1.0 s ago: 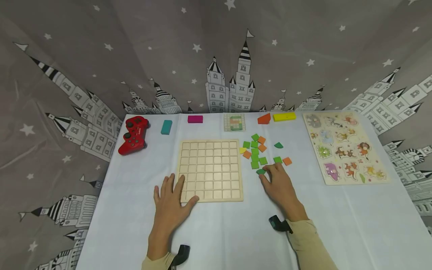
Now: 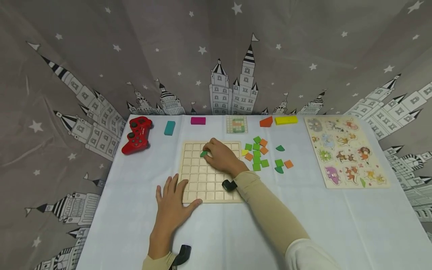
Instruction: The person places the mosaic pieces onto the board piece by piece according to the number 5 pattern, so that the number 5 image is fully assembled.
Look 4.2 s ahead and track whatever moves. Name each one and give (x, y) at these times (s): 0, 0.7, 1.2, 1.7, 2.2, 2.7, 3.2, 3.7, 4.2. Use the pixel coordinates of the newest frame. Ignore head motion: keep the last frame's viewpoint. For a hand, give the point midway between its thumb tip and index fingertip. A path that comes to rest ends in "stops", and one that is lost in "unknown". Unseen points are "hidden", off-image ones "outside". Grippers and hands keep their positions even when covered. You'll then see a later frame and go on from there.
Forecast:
orange square tile: (288, 164) (288, 164) (288, 164) (288, 164) (289, 163) (290, 162) (290, 162) (235, 157) (203, 161)
right hand: (196, 153) (196, 154) (198, 154) (216, 154) (267, 160) (285, 164) (281, 162) (228, 157) (195, 160)

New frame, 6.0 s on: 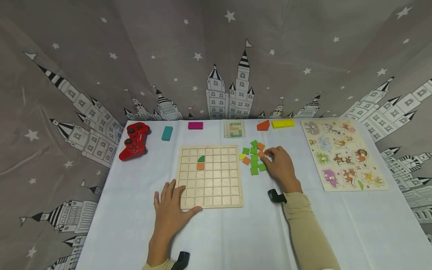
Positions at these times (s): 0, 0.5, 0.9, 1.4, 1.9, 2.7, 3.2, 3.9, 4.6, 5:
orange square tile: (261, 154) (263, 154) (262, 154) (229, 164) (200, 173) stops
orange square tile: (261, 146) (261, 146) (261, 146) (261, 146) (261, 146) (261, 146) (261, 146) (261, 146) (243, 156) (212, 172)
right hand: (255, 156) (256, 154) (255, 155) (221, 164) (193, 173) (193, 174) (214, 165) (254, 147) (235, 156) (205, 172)

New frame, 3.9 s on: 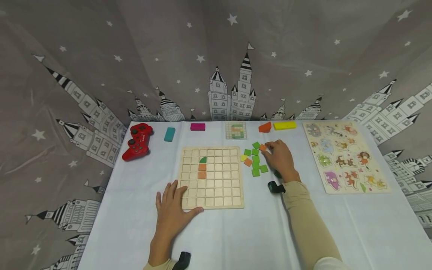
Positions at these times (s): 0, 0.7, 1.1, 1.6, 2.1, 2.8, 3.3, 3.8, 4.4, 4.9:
orange square tile: (263, 148) (244, 157) (213, 173) (210, 175) stops
orange square tile: (248, 162) (248, 162) (248, 162) (248, 162) (248, 162) (247, 162) (248, 162) (231, 168) (218, 174) (219, 175)
right hand: (256, 148) (236, 158) (207, 172) (203, 175) (204, 175) (240, 162) (240, 162) (223, 168) (211, 175) (212, 175)

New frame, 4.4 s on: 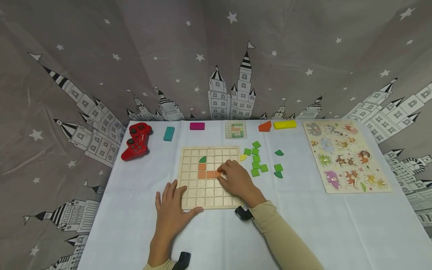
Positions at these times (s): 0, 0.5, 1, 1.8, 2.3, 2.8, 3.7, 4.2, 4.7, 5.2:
light green square tile: (278, 167) (278, 167) (278, 167) (278, 167) (279, 167) (278, 164) (276, 161) (248, 159) (212, 156) (211, 159)
right hand: (210, 175) (212, 175) (216, 175) (272, 173) (272, 174) (272, 168) (267, 162) (239, 160) (204, 157) (201, 158)

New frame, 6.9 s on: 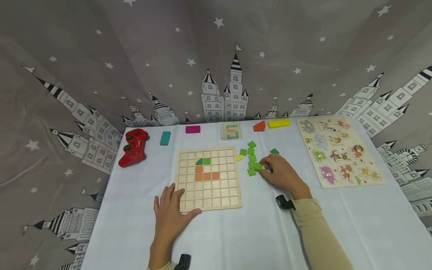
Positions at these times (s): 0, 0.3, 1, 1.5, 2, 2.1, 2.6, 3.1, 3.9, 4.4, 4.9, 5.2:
light green square tile: (259, 167) (238, 160) (214, 160) stops
light green square tile: (252, 172) hidden hidden hidden (251, 172) (251, 174) (255, 177) (253, 179) (222, 160) stops
right hand: (250, 167) (230, 161) (206, 160) (209, 161) (238, 173) (240, 176) (248, 178) (245, 180) (214, 159) (214, 160) (221, 158) (231, 158)

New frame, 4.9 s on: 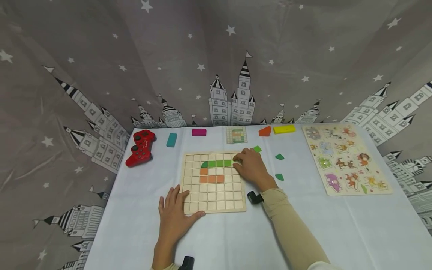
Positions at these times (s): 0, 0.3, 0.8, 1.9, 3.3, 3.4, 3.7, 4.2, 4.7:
yellow quarter-circle tile: hidden (245, 161) (250, 167) (245, 168) (229, 178) stops
right hand: (226, 162) (236, 161) (241, 168) (236, 168) (219, 179) (219, 179) (222, 180) (246, 174) (252, 176)

